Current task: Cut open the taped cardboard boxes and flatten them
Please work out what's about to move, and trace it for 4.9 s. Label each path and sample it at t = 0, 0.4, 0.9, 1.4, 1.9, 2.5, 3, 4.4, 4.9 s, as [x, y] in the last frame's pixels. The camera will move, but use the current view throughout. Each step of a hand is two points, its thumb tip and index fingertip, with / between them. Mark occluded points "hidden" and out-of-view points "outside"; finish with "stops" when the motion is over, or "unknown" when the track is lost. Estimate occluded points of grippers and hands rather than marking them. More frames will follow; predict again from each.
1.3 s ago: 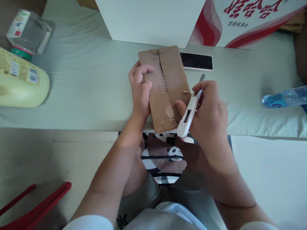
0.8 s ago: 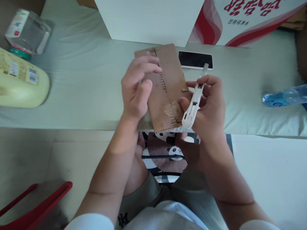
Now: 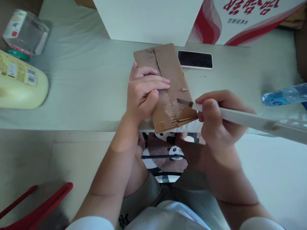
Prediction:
white utility knife: [245, 119] [244, 113] [241, 117] [249, 137] [237, 144] [218, 147] [212, 142] [245, 140] [226, 122]
left hand: [156, 88]/[169, 91] [156, 88]/[169, 93] [161, 99]/[174, 103] [162, 105]/[177, 110] [163, 105]/[173, 110] [163, 104]/[174, 109] [164, 106]/[175, 110] [162, 105]/[173, 109] [157, 92]/[163, 95]
right hand: [206, 99]/[195, 110] [211, 97]/[202, 98] [211, 96]/[204, 98] [206, 122]/[208, 124] [195, 126]/[195, 127] [189, 123]/[188, 126] [184, 120]/[183, 121] [199, 129]/[201, 136] [209, 101]/[203, 94]

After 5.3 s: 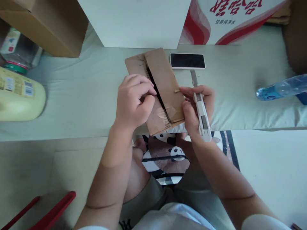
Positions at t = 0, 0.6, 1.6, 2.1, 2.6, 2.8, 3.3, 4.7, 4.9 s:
small brown cardboard box: [157, 91] [158, 90] [159, 87] [159, 85] [158, 89] [160, 88] [166, 89] [158, 92] [158, 91]
left hand: [147, 94]/[158, 98] [150, 91]/[161, 81] [162, 110]/[175, 106] unknown

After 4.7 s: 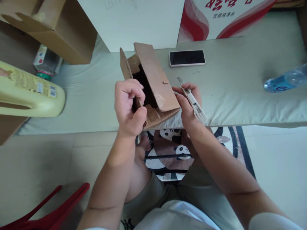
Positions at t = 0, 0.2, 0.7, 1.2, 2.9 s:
small brown cardboard box: [151, 86] [152, 86] [142, 89] [146, 86] [171, 83]
white utility knife: [193, 102] [194, 102] [184, 106] [180, 106] hidden
left hand: [147, 106]/[141, 100] [156, 113]/[146, 100] [134, 105]/[132, 95] [133, 103]/[119, 84] [135, 90]/[138, 95]
right hand: [178, 94]/[182, 89] [177, 95]/[182, 88] [177, 105]/[178, 95] [175, 109]/[174, 96] [198, 105]/[187, 96]

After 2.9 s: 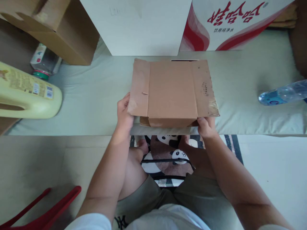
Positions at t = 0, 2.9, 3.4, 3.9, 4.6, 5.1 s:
small brown cardboard box: [173, 93] [157, 86] [248, 46] outside hidden hidden
left hand: [137, 98]/[139, 102] [112, 85]/[120, 85] [99, 89]/[116, 84] [110, 85]/[125, 86] [91, 87]/[107, 90] [81, 94]/[81, 96]
right hand: [197, 116]/[187, 105] [216, 112]/[197, 110] unknown

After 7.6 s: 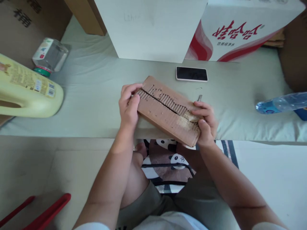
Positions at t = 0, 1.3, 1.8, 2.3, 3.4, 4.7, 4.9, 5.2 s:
white utility knife: [200, 99] [200, 99] [200, 99] [200, 99] [197, 113] [255, 123] [238, 137] [216, 129]
brown cardboard box with torn seams: [168, 110] [155, 98] [169, 85] [173, 84] [157, 114] [187, 134] stops
left hand: [138, 96]/[140, 87] [112, 89]/[120, 83] [136, 92]/[139, 94] unknown
right hand: [201, 120]/[191, 114] [192, 113]/[182, 111] [182, 127]/[181, 110] [190, 130]/[189, 107] [195, 114]/[193, 108] [254, 119]/[237, 118] [215, 128]/[206, 112] [195, 124]/[191, 115]

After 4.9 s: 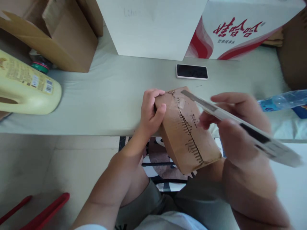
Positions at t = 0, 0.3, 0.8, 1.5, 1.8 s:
white utility knife: [242, 128] [218, 123] [210, 123] [207, 125] [202, 125]
right hand: [218, 121]/[208, 106] [196, 119]/[192, 110] [193, 121]/[187, 110] [192, 122]/[186, 113] [189, 123]/[184, 114]

